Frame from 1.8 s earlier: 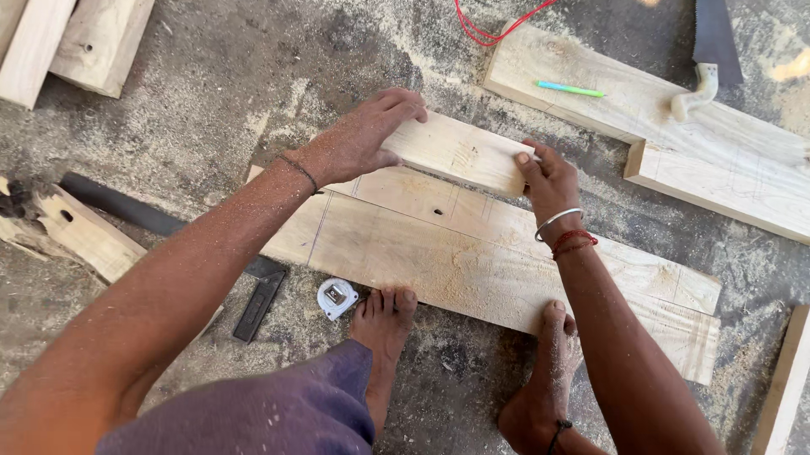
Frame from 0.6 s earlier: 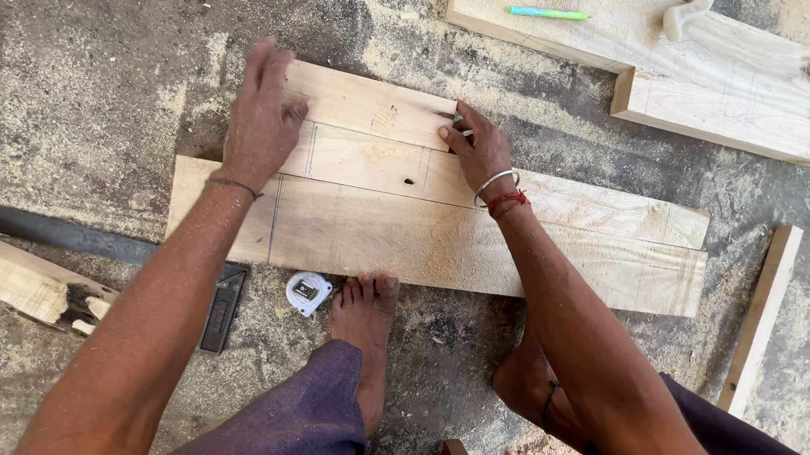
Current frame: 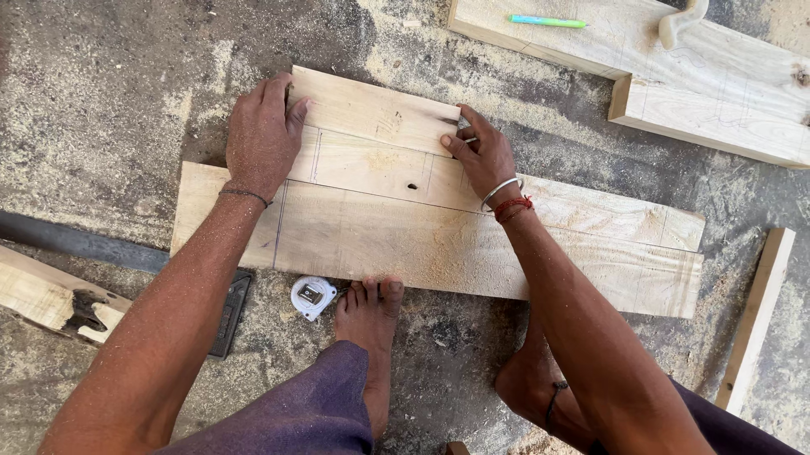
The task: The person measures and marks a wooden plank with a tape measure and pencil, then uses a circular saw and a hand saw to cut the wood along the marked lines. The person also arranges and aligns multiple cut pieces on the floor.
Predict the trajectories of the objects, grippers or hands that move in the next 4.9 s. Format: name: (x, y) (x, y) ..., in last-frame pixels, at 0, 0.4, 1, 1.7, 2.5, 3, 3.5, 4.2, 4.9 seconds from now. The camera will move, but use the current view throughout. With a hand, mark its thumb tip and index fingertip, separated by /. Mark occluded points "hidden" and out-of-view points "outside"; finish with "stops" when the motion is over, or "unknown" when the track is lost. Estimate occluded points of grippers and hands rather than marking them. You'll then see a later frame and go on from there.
left hand: (310, 102)/(288, 80) (307, 101)/(290, 80) (304, 98)/(283, 77) (304, 94)/(284, 78) (308, 101)/(287, 79) (318, 96)/(283, 52) (324, 99)/(291, 56) (324, 99)/(291, 55) (317, 103)/(292, 63)
right hand: (444, 139)/(462, 108) (444, 138)/(461, 108) (442, 140)/(461, 109) (442, 139)/(458, 114) (447, 142)/(457, 123) (444, 143)/(459, 111) (441, 144)/(459, 99) (442, 142)/(459, 101) (410, 24)/outside

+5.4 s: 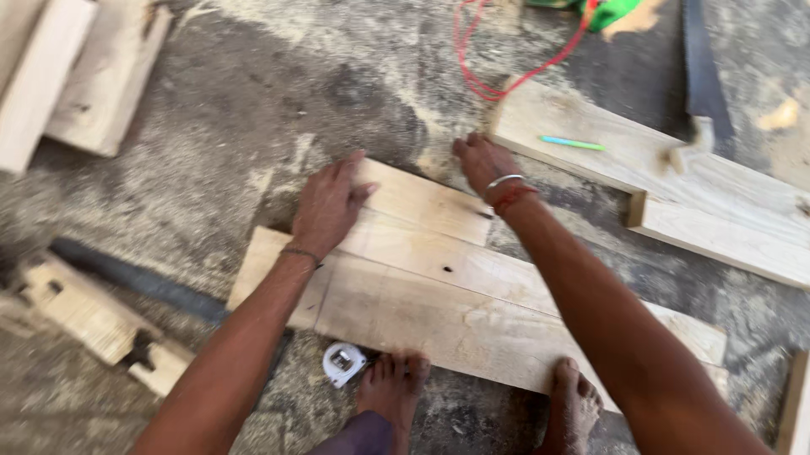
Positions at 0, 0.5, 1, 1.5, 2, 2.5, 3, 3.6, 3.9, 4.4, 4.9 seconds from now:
short pale wooden plank: (423, 201) (427, 200) (436, 197) (422, 202) (413, 205) (409, 209) (407, 209) (394, 212) (395, 211) (412, 211) (416, 212)
left hand: (376, 188)/(358, 153) (378, 177)/(363, 138) (373, 171)/(366, 139) (366, 184)/(358, 152) (362, 189)/(348, 161) (355, 194)/(344, 169) (351, 194)/(342, 174) (339, 199)/(326, 185) (341, 198)/(327, 180) (353, 189)/(346, 171) (353, 194)/(343, 175)
right hand: (462, 157)/(456, 149) (464, 165)/(463, 158) (465, 185)/(459, 183) (453, 172)/(468, 194) (466, 195)/(474, 187) (475, 223)/(487, 199) (471, 226)/(482, 202) (453, 231)/(477, 197) (454, 234)/(474, 204) (448, 241)/(473, 202) (451, 241)/(477, 201)

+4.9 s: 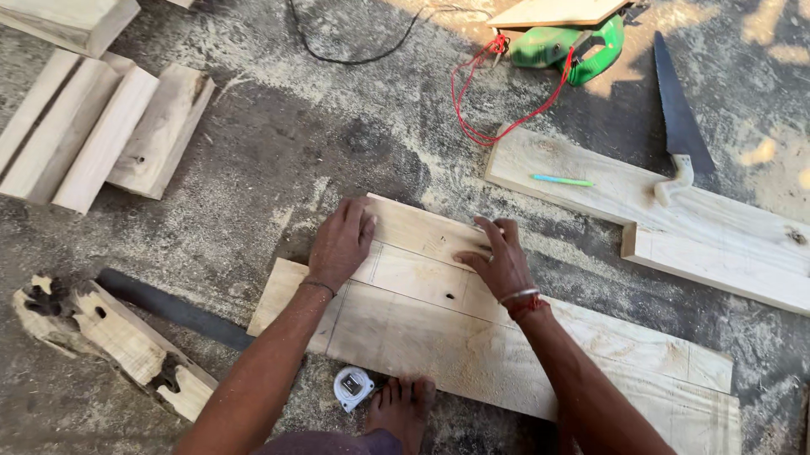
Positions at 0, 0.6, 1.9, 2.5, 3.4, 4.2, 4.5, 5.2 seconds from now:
short pale wooden plank: (428, 233) (487, 181) (445, 229) (420, 237) stops
left hand: (374, 218)/(365, 202) (361, 214)/(357, 203) (364, 211)/(354, 198) (368, 216)/(359, 201) (371, 221)/(368, 194) (370, 215)/(366, 192) (370, 214)/(365, 195) (359, 211)/(364, 194)
right hand: (459, 258)/(480, 223) (516, 203)/(528, 183) (482, 232)/(484, 223) (455, 235)/(458, 231) (454, 250)/(462, 225) (462, 263)/(469, 227) (473, 259)/(472, 228) (480, 258)/(479, 234)

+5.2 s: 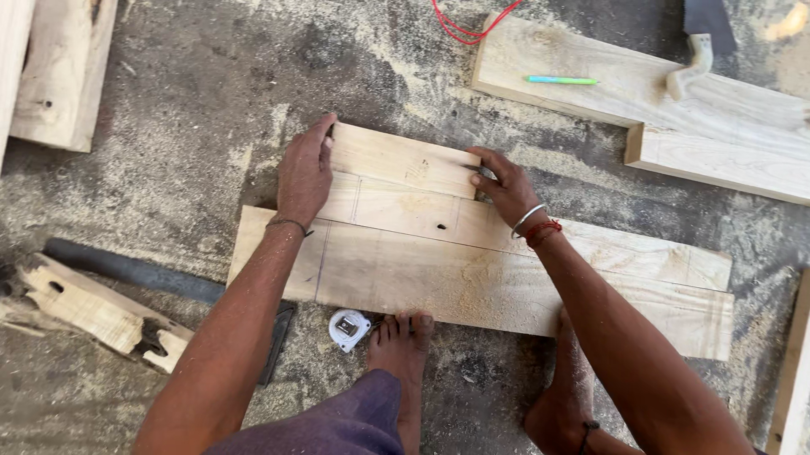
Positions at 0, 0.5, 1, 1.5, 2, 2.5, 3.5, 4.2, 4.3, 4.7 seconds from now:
left hand: (330, 137)/(333, 116) (348, 142)/(335, 116) (353, 148)/(339, 120) (351, 147)/(338, 122) (350, 148)/(338, 120) (353, 153)/(339, 122) (332, 137)/(334, 115) (336, 140)/(335, 118) stops

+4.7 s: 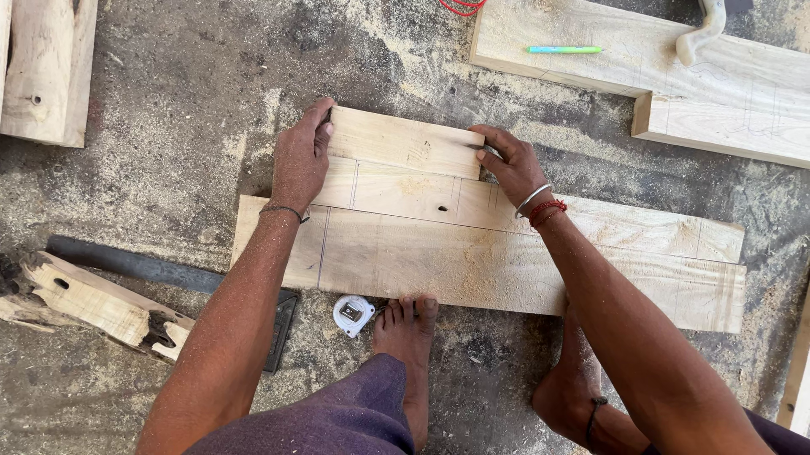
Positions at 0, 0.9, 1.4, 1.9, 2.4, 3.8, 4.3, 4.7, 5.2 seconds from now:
left hand: (332, 126)/(331, 101) (348, 130)/(334, 102) (346, 130)/(342, 101) (344, 128)/(344, 105) (345, 130)/(342, 105) (338, 124)/(338, 102) (339, 125)/(337, 100) (355, 134)/(343, 101) (362, 129)/(348, 103)

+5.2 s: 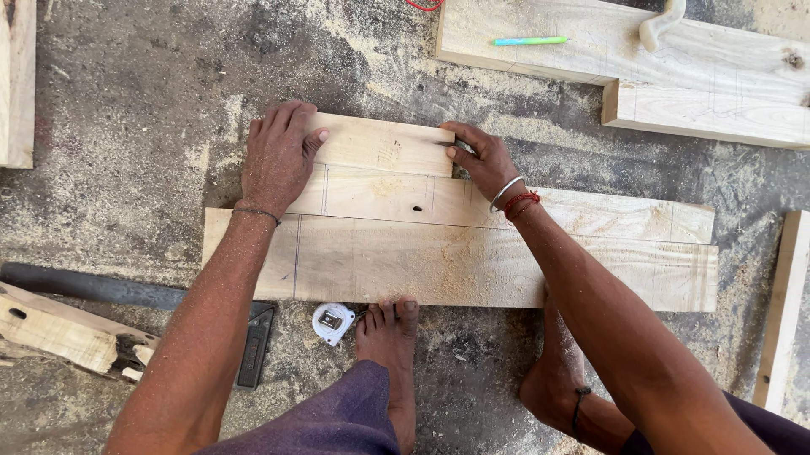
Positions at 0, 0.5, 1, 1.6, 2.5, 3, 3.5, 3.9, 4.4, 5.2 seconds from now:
green and blue pen: (530, 40) (530, 40) (530, 40) (533, 76) (476, 183) (475, 182) (475, 182) (477, 180) (376, 169) (370, 162)
left hand: (329, 132)/(314, 106) (333, 132)/(328, 112) (331, 129)/(329, 112) (333, 129)/(330, 110) (331, 131)/(328, 113) (331, 130)/(327, 111) stops
right hand: (446, 152)/(442, 129) (448, 151)/(443, 127) (545, 31)/(533, 10) (524, 72)/(527, 84) (461, 175)/(448, 175) (460, 174)/(448, 174) (460, 174)/(448, 175) (463, 171)/(451, 170) (364, 165)/(351, 159) (357, 161)/(346, 157)

